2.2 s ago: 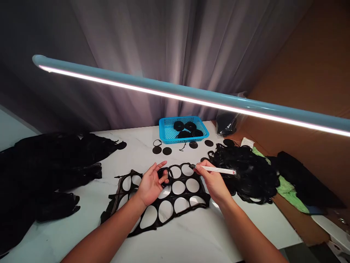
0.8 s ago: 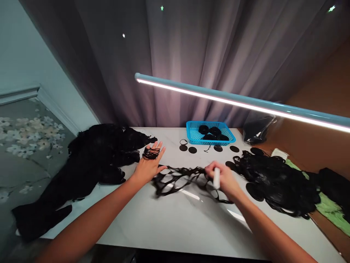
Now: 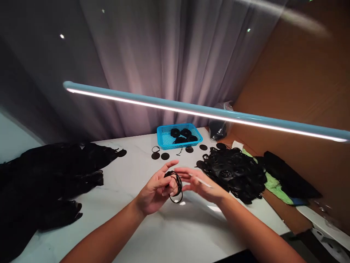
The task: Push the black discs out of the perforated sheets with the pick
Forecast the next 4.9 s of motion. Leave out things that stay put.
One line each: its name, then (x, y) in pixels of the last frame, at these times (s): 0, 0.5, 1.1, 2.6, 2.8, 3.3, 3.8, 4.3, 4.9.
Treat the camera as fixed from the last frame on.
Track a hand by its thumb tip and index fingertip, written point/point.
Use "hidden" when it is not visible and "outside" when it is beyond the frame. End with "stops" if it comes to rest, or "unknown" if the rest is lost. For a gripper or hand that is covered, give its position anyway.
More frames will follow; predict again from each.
white pick tool: (203, 182) (196, 189) (196, 176) (215, 185) (216, 183) (222, 176) (228, 169) (225, 160) (209, 171)
bunch of black rings: (174, 186) (178, 181) (173, 150) hidden hidden hidden hidden hidden hidden
black perforated sheet: hidden hidden hidden hidden hidden hidden (83, 167) (87, 165) (148, 195)
left hand: (172, 179)/(178, 163) (179, 176)/(178, 161) (177, 147)/(178, 145) (98, 155)/(102, 153) (60, 168)/(65, 166) (26, 200)/(34, 196) (90, 171)/(83, 167) (89, 157)/(89, 156) (164, 220)/(169, 210)
right hand: (196, 175)/(178, 172) (182, 178)/(179, 165) (188, 166)/(186, 159) (210, 172)/(205, 170) unknown

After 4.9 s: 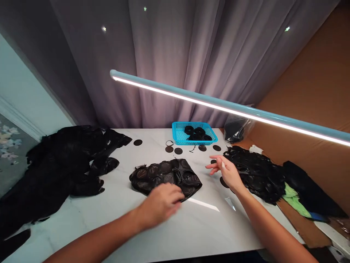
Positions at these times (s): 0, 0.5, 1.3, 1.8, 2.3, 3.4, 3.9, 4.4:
white pick tool: (224, 167) (180, 169) (228, 159) (194, 203) (233, 181) (218, 164) (218, 165) (231, 153)
black perforated sheet: (166, 178) (163, 181) (171, 161) (171, 172) (171, 173) (171, 170) stops
left hand: (178, 203)/(182, 196) (145, 171)/(142, 170) (140, 172)/(141, 173) (146, 179)/(151, 171) unknown
right hand: (217, 157)/(211, 160) (175, 166)/(181, 164) (215, 153)/(225, 155) (193, 194)/(188, 197) (216, 170)/(211, 172) (210, 168)/(213, 170) (209, 168)/(212, 171) (226, 152)/(224, 154)

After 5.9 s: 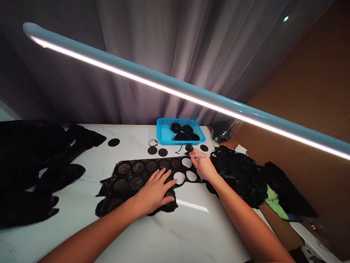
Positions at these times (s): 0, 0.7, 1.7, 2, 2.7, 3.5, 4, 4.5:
white pick tool: (200, 156) (187, 160) (174, 160) (174, 162) (168, 177) (178, 179) (177, 180) (188, 166)
bunch of thin black discs: (189, 154) hidden hidden hidden hidden hidden hidden (180, 165)
left hand: (172, 197)/(177, 180) (173, 185)/(176, 171) (162, 190)/(164, 173) (162, 190)/(163, 173) (162, 190)/(163, 173) (157, 207)/(165, 190) stops
right hand: (192, 155)/(192, 158) (178, 164)/(178, 167) (165, 166)/(165, 169) (165, 167)/(168, 170) (168, 166)/(166, 169) (168, 184)/(169, 188) (167, 184)/(170, 189) (186, 166)/(184, 168)

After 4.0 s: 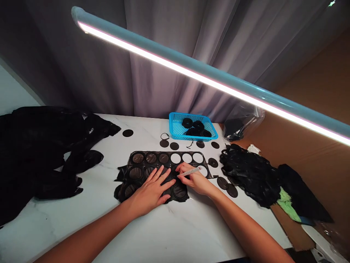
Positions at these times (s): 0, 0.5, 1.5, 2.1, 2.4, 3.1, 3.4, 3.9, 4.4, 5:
white pick tool: (190, 172) (200, 160) (195, 192) (212, 177) (184, 191) (177, 193) (176, 194) (199, 174) (176, 172) (175, 175)
bunch of thin black discs: hidden (192, 159) hidden (200, 171) hidden hidden hidden (179, 178) hidden hidden
left hand: (168, 195)/(177, 181) (168, 195)/(176, 181) (168, 216)/(180, 201) (168, 217)/(180, 204) (156, 222)/(166, 201) unknown
right hand: (180, 175)/(182, 180) (198, 160)/(195, 162) (183, 195)/(186, 201) (203, 172)/(199, 173) (176, 187)/(173, 189) (167, 199)/(167, 202) (166, 199)/(166, 202) (186, 173)/(183, 174) (165, 177)/(167, 181) (165, 180)/(165, 184)

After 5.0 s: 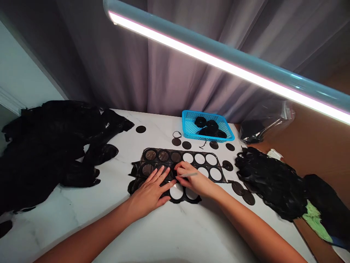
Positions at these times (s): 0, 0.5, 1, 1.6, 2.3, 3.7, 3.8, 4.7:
white pick tool: (188, 174) (210, 152) (188, 153) (179, 170) (173, 153) (159, 151) stops
left hand: (168, 196)/(177, 181) (172, 190)/(176, 174) (171, 179)/(175, 165) (170, 178)/(176, 165) (159, 181)/(161, 165) (149, 180)/(149, 165) (149, 180)/(149, 165) (148, 175)/(149, 167)
right hand: (177, 178)/(177, 182) (199, 149)/(197, 151) (178, 159)/(179, 162) (178, 160)/(175, 162) (165, 157)/(165, 160) (151, 155)/(151, 157) (149, 158)/(150, 161) (149, 160)/(150, 161)

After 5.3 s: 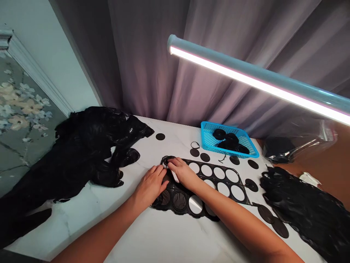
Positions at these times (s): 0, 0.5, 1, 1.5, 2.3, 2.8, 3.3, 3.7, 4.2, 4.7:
white pick tool: (174, 175) (270, 147) outside (197, 177) (193, 178) (200, 160) (179, 175) (177, 177) (197, 162) (178, 196)
bunch of thin black discs: hidden (232, 141) (329, 204) hidden hidden hidden hidden hidden hidden hidden
left hand: (166, 180)/(168, 174) (165, 177)/(168, 171) (169, 186)/(173, 177) (174, 203)/(181, 189) (174, 204)/(181, 190) (171, 207)/(177, 189) (166, 204)/(167, 189) (164, 202)/(167, 189) (158, 201)/(165, 194) (152, 221)/(163, 213)
right hand: (171, 169)/(169, 171) (245, 140)/(243, 147) (324, 196)/(324, 201) (185, 183)/(188, 186) (183, 186)/(184, 188) (191, 161)/(189, 163) (170, 183)/(172, 185) (168, 185)/(169, 188) (186, 162)/(186, 166) (167, 204)/(169, 208)

